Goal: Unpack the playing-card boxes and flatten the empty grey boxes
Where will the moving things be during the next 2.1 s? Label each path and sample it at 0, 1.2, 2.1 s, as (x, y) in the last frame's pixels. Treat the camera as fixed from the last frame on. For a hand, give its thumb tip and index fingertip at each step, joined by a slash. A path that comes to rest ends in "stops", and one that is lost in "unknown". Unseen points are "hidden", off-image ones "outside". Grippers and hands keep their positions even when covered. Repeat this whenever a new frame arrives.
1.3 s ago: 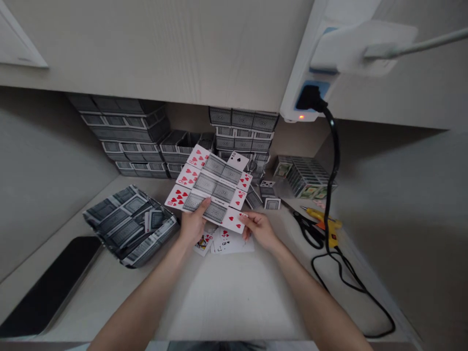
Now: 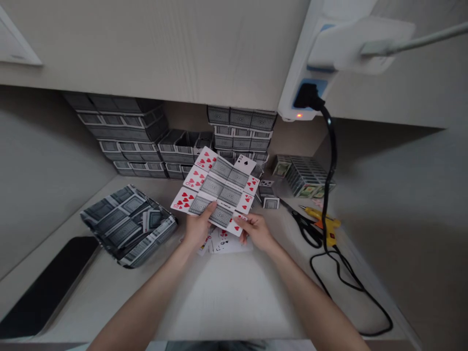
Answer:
woven playing-card panel: (218, 192) (210, 193) (222, 209)
red hearts playing card: (235, 226) (213, 227) (203, 240)
red hearts playing card: (230, 236) (232, 232) (260, 197)
left hand: (215, 204)/(209, 193) (207, 200)/(202, 190) (212, 206)/(212, 200)
right hand: (236, 219)/(238, 229) (231, 243)/(232, 221) (263, 204)/(265, 202)

